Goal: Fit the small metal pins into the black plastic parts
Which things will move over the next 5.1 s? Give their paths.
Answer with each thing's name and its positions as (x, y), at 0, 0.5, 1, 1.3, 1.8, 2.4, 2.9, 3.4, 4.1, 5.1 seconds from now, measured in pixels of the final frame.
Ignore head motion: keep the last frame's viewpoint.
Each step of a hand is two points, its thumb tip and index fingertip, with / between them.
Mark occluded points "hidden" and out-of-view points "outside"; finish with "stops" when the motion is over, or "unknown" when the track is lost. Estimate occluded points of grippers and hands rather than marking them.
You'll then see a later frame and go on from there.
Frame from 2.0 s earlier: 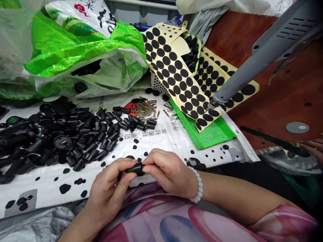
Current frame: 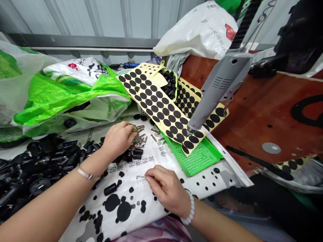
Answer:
round black plastic cap: (144, 118) (144, 118) (144, 118) (144, 118) (138, 123) (104, 205) (103, 229) (101, 230) (107, 234) (116, 224)
small metal pin: (141, 176) (148, 170) (141, 179) (141, 178) (152, 170) (138, 181) (123, 199) (121, 206) (124, 213) (130, 203)
round black plastic cap: (137, 117) (131, 124) (125, 134) (124, 134) stops
left hand: (136, 132)/(134, 130) (145, 125)/(144, 120) (126, 136)/(127, 135) (133, 123)/(132, 119) (138, 125)/(137, 122) (118, 189)/(118, 170) (120, 205)/(121, 179) (121, 209)/(121, 182) (124, 205)/(123, 195) (123, 208)/(133, 190)
right hand: (149, 177)/(145, 181) (154, 169)/(150, 173) (150, 178)/(148, 185) (149, 177)/(143, 179) (153, 167)/(145, 163) (146, 179)/(142, 173) (132, 199)/(120, 200) (131, 204)/(121, 206) (130, 211)/(122, 213) (125, 228)/(116, 202)

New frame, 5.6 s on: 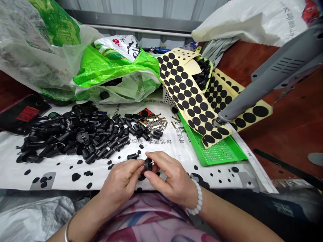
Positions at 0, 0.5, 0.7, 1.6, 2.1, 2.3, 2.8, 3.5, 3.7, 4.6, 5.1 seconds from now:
black plastic cylindrical sleeve: (133, 157) (133, 157) (133, 157) hidden hidden hidden hidden hidden hidden (134, 156) (147, 166)
round black plastic cap: (148, 165) (144, 167) (143, 165) (142, 166) (144, 159) (147, 161) (147, 163) (152, 161) (171, 150) (183, 160) (177, 170)
small metal pin: (152, 163) (147, 164) (146, 164) (146, 164) (147, 158) (150, 160) (151, 161) hidden hidden (185, 160) (180, 167)
left hand: (142, 166)/(148, 167) (140, 165)/(147, 165) (139, 165)/(147, 165) (141, 164)/(146, 169) (142, 160)/(147, 164) (145, 161)/(148, 164) (146, 161)/(148, 164) (148, 161)/(153, 164) (150, 151)/(154, 144) (137, 159)/(135, 153) (146, 168)/(151, 161)
right hand: (148, 172)/(144, 155) (137, 181)/(141, 153) (136, 182)/(139, 153) (137, 179)/(138, 156) (138, 184)/(146, 144) (141, 171)/(145, 149) (145, 175)/(143, 153) (157, 158)/(155, 160) (175, 151)/(172, 151) (188, 160)/(186, 160) (183, 169)/(180, 168)

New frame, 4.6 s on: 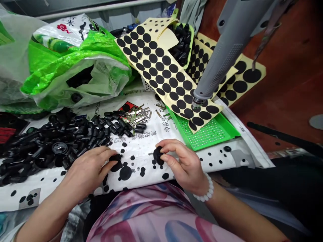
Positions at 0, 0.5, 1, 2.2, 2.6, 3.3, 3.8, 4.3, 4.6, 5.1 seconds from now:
black plastic cylindrical sleeve: (115, 158) (120, 169) (113, 172) (103, 181) (105, 179) (101, 181) (104, 178) (106, 176) stops
round black plastic cap: (158, 155) (145, 170) (131, 176) (113, 183) (116, 181) (118, 177) (118, 175) (119, 173) (118, 175) (121, 175)
small metal pin: (161, 154) (148, 167) (135, 172) hidden hidden hidden hidden hidden hidden hidden
left hand: (117, 161)/(117, 153) (124, 169)/(127, 161) (121, 169)/(119, 162) (112, 176)/(126, 176) (116, 171)/(126, 178) (116, 174)/(122, 185) (115, 173)/(128, 173) (117, 170)/(128, 172) (118, 172)/(129, 176) (121, 170)/(123, 182)
right hand: (165, 154)/(162, 154) (152, 168)/(148, 168) (139, 175)/(133, 175) (119, 184)/(114, 184) (120, 194)/(110, 173) (125, 187)/(113, 171) (125, 185)/(112, 168) (123, 181)/(112, 160) (123, 185)/(109, 164) (124, 181)/(111, 165)

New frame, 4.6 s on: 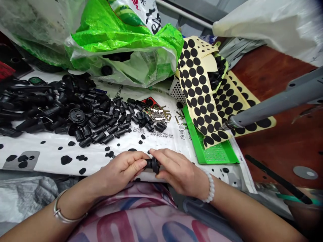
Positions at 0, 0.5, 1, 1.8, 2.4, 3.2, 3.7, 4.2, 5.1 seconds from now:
black plastic cylindrical sleeve: (148, 163) (152, 163) (149, 160) (150, 153) (151, 154) (144, 154) hidden hidden hidden
round black plastic cap: (155, 165) (158, 165) (157, 161) (156, 153) (158, 154) (149, 156) hidden hidden hidden
left hand: (148, 161)/(151, 168) (151, 160)/(146, 172) (147, 158)/(152, 160) (145, 152)/(150, 154) (150, 155)/(151, 155) (142, 156)/(146, 153) unknown
right hand: (158, 175)/(149, 151) (158, 171)/(148, 153) (158, 172)/(152, 148) (158, 157)/(150, 149) (156, 159)/(151, 156) (145, 148)/(147, 160) (163, 125)/(161, 121) (163, 111)/(165, 110) (177, 145)/(173, 146)

